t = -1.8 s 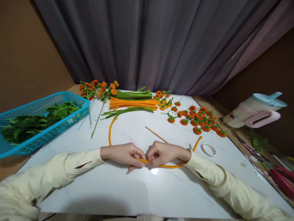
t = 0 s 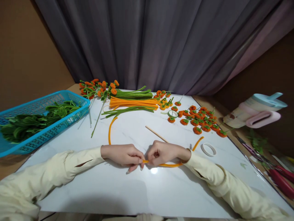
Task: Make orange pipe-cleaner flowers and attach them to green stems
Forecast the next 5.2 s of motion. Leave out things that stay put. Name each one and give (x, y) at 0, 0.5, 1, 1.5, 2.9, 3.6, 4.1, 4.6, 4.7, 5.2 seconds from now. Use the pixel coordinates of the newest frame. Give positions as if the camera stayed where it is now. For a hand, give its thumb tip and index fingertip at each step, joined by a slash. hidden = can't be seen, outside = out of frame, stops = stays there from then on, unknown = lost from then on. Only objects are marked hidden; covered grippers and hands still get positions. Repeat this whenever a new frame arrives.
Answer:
long orange pipe cleaner: (146, 162) (146, 162) (146, 162) (145, 162) (146, 162) (146, 162) (147, 163) (142, 125) (144, 127) (127, 105)
left hand: (145, 162)/(144, 172) (144, 163)/(145, 172) (144, 164)/(145, 172) (145, 163)/(143, 173) (142, 164)/(140, 173) (144, 161)/(142, 172) (146, 161)/(140, 172) (131, 139)/(124, 144) (134, 143)/(129, 146) (138, 125)/(133, 131)

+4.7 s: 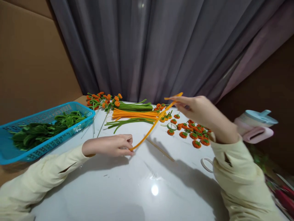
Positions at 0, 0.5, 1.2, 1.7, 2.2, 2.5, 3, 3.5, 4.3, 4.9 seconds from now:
long orange pipe cleaner: (144, 139) (130, 118) (145, 111) (152, 116) (151, 113) (150, 113) (149, 116) (145, 116) (148, 120) (150, 126)
thin wooden stick: (160, 149) (161, 150) (154, 141) (162, 137) (166, 135) (200, 128) (196, 132) (199, 133) (196, 144) (194, 139)
left hand: (134, 154)/(129, 158) (139, 136)/(134, 143) (154, 123)/(144, 128) (153, 137)/(149, 141) (153, 135)/(148, 138) (153, 134)/(147, 137) (155, 137)/(149, 141) (155, 135)/(146, 137) (151, 139)/(144, 141) (147, 140)/(142, 139)
right hand: (178, 108)/(172, 102) (156, 145)/(159, 142) (145, 150)/(154, 147) (149, 142)/(154, 143) (151, 140)/(160, 143) (152, 137)/(159, 141) (157, 141)/(159, 145) (155, 138)/(160, 143) (153, 145)/(155, 150) (153, 141)/(140, 134)

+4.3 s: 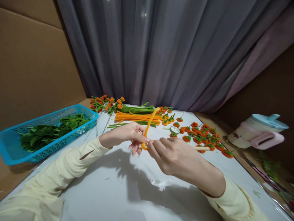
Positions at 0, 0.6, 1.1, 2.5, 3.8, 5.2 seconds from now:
long orange pipe cleaner: (150, 123) (152, 129) (156, 125) (165, 120) (155, 122) (162, 119)
thin wooden stick: (198, 148) (195, 142) (201, 139) (194, 127) (193, 108) (201, 127)
left hand: (153, 142)/(146, 144) (149, 143)/(144, 142) (152, 125)/(148, 126) (152, 133)/(148, 133) (148, 124)/(145, 131) (147, 131)/(148, 134)
right hand: (155, 148)/(157, 153) (155, 144)/(141, 137) (158, 137)/(152, 136) (161, 129)/(156, 136) (161, 127)/(155, 122) (161, 133)/(155, 130)

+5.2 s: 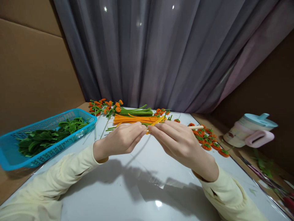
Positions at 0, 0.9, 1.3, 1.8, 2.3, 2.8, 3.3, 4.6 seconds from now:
long orange pipe cleaner: (157, 122) (155, 127) (155, 130) (152, 123) (151, 125) (141, 128) (148, 134) (146, 141)
thin wooden stick: (192, 128) (193, 137) (193, 135) (169, 113) (166, 108) (153, 106) (155, 137) (178, 160)
left hand: (143, 133)/(144, 136) (145, 137)/(143, 140) (148, 139)/(141, 140) (141, 126)/(140, 130) (140, 122)/(139, 125) (136, 119)/(131, 122) (141, 137)/(134, 141) (140, 138)/(145, 142)
right hand: (156, 134)/(151, 132) (155, 138)/(151, 140) (155, 137)/(154, 141) (153, 139)/(148, 138) (149, 130)/(147, 125) (145, 139)/(142, 135) (166, 131)/(158, 137) (147, 134)/(152, 143)

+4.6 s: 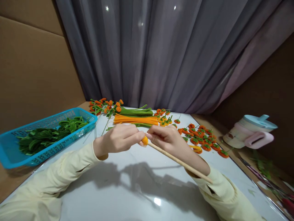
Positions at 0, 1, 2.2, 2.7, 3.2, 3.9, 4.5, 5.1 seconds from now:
long orange pipe cleaner: (145, 141) (156, 143) (149, 142) (148, 143) (148, 144) (150, 129) (148, 126) (156, 124)
thin wooden stick: (177, 160) (163, 141) hidden hidden hidden (146, 127) hidden hidden
left hand: (139, 137)/(145, 142) (145, 137)/(151, 139) (150, 147)/(148, 142) (147, 146)/(145, 146) (145, 145)/(143, 146) (145, 120)/(144, 144) (148, 126)/(142, 138) (147, 136)/(143, 144)
right hand: (146, 134)/(151, 143) (164, 145)/(158, 140) (159, 145)/(155, 149) (155, 147)/(152, 150) (153, 150)/(152, 153) (158, 137)/(151, 130) (153, 135)/(148, 132) (156, 133)/(156, 134)

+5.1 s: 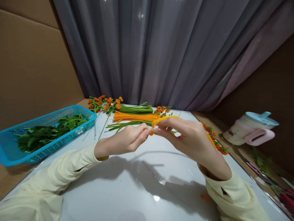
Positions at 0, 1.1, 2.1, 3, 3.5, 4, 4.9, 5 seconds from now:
long orange pipe cleaner: (158, 120) (150, 141) (156, 157) (153, 149) (142, 139) (141, 133) (145, 130) (145, 130)
thin wooden stick: hidden (179, 160) (177, 157) (181, 160) (168, 138) (164, 130) hidden hidden
left hand: (149, 132)/(144, 141) (148, 138)/(140, 150) (149, 157)/(149, 156) (149, 153)/(149, 152) (142, 145)/(144, 141) (138, 137)/(146, 129) (144, 130)/(139, 138) (143, 129)/(139, 137)
right hand: (158, 129)/(158, 131) (156, 141)/(159, 144) (156, 153)/(160, 164) (155, 145)/(157, 154) (144, 142)/(143, 151) (144, 137)/(142, 145) (161, 130)/(154, 133) (161, 130)/(153, 134)

